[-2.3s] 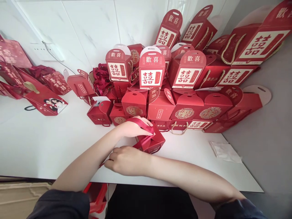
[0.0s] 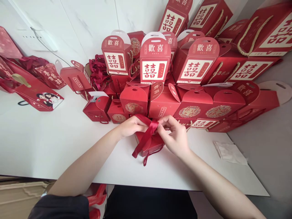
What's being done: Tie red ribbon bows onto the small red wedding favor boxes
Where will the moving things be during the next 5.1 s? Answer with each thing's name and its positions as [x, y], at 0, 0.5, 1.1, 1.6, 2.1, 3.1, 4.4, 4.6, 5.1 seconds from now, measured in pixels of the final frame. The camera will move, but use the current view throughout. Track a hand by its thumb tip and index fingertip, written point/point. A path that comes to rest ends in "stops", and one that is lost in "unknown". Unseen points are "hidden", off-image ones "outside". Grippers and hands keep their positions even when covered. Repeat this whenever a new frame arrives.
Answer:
small red favor box with cord handle: [151, 142] [148, 143] [148, 143] [152, 140] [150, 140] [153, 141] [152, 139] [153, 139] [153, 136]
red satin ribbon: [150, 130] [141, 133] [143, 134] [151, 127] [152, 138] [155, 140] [156, 137] stops
left hand: [153, 130]/[155, 132] [152, 132]/[149, 136] [150, 136]/[152, 137] [151, 137]/[154, 136] [150, 135]/[155, 135] [151, 137]/[153, 138] [150, 131]/[155, 131] stops
right hand: [158, 125]/[158, 127] [142, 136]/[141, 139] [153, 128]/[153, 131] [156, 123]/[155, 124] [168, 133]/[161, 139] [169, 130]/[161, 133] [160, 132]/[156, 131] [162, 129]/[158, 127] [162, 130]/[157, 129]

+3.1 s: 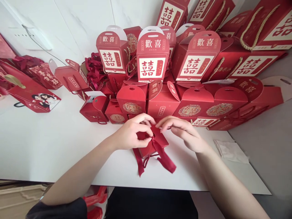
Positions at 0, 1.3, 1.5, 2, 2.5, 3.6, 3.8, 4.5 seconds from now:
small red favor box with cord handle: [152, 142] [152, 140] [152, 140] [152, 137] [155, 138] [157, 141] [157, 141] [155, 137]
red satin ribbon: [154, 141] [155, 138] [155, 138] [155, 137] [155, 139] [163, 136] [162, 134] [156, 133]
left hand: [150, 138]/[152, 139] [149, 132]/[154, 131] [150, 132]/[155, 131] [149, 132]/[155, 132] [151, 134]/[156, 135] [149, 134]/[156, 135] [149, 133]/[155, 135] [153, 139]/[144, 134]
right hand: [168, 130]/[160, 134] [160, 132]/[155, 131] [162, 129]/[158, 127] [161, 131]/[156, 129] [165, 133]/[161, 128] [170, 124]/[173, 132] [170, 129]/[176, 142] [164, 130]/[169, 135]

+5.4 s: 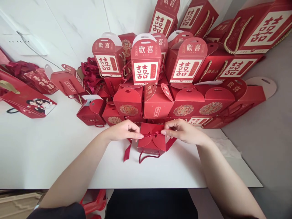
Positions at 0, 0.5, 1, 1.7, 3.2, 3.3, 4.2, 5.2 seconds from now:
red satin ribbon: [152, 134] [150, 135] [152, 131] [144, 132] [147, 134] [147, 134] [146, 136] [147, 133]
left hand: [144, 137]/[136, 142] [133, 146]/[133, 145] [149, 135]/[150, 135] [150, 138]/[150, 135] [150, 134]/[145, 132] [150, 134]/[144, 132] [149, 128]/[144, 131] [144, 131]/[149, 131]
right hand: [162, 132]/[169, 138] [164, 133]/[168, 138] [163, 131]/[165, 138] [152, 132]/[143, 131] [157, 127]/[155, 127] [155, 128]/[152, 127] [154, 132]/[152, 136] [156, 134]/[150, 136]

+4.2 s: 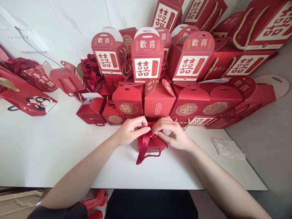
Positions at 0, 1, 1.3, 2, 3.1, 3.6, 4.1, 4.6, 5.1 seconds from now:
red satin ribbon: [147, 136] [148, 133] [149, 132] [150, 133] [153, 132] [152, 133] [149, 135] stops
left hand: [150, 128]/[145, 131] [144, 131]/[150, 131] [146, 131]/[147, 133] [147, 130]/[148, 132] [141, 131]/[134, 134] [134, 130]/[128, 133] [139, 138]/[140, 134] [143, 135]/[138, 132] [135, 136]/[148, 138]
right hand: [156, 133]/[153, 136] [157, 135]/[151, 136] [156, 129]/[151, 131] [156, 131]/[153, 133] [168, 132]/[167, 132] [161, 130]/[159, 128] [160, 133]/[164, 135] [157, 133]/[164, 136] [158, 132]/[163, 136]

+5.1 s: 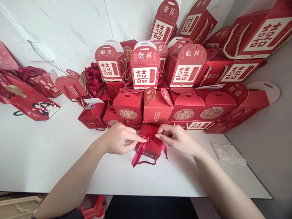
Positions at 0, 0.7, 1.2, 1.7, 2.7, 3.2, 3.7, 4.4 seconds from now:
left hand: [134, 140]/[147, 142] [135, 135]/[145, 137] [136, 135]/[148, 133] [138, 133]/[149, 131] [145, 135]/[134, 139] [144, 132]/[134, 139] [146, 133]/[131, 135] [149, 137]/[136, 137]
right hand: [156, 136]/[161, 140] [156, 134]/[161, 138] [157, 135]/[161, 139] [156, 134]/[161, 139] [155, 134]/[162, 141] [158, 131]/[157, 132] [156, 141]/[163, 147] [165, 159]/[173, 163]

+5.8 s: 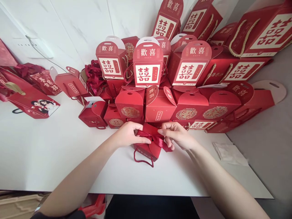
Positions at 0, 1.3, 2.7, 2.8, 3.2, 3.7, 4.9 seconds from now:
small red favor box with cord handle: [148, 143] [150, 144] [147, 142] [147, 145] [148, 147] [147, 146] [128, 155]
red satin ribbon: [152, 137] [150, 139] [149, 138] [147, 145] [149, 144] [148, 141] [126, 152]
left hand: [153, 142]/[143, 139] [147, 132]/[136, 141] [151, 139]/[134, 135] [151, 142]/[135, 136] [151, 148]/[140, 140] [150, 143]/[138, 136] [125, 170]/[124, 132]
right hand: [158, 130]/[166, 137] [159, 130]/[167, 139] [153, 179]/[144, 173] [159, 153]/[151, 144] [158, 137]/[165, 143] [160, 140]/[163, 143] [156, 149]/[149, 142]

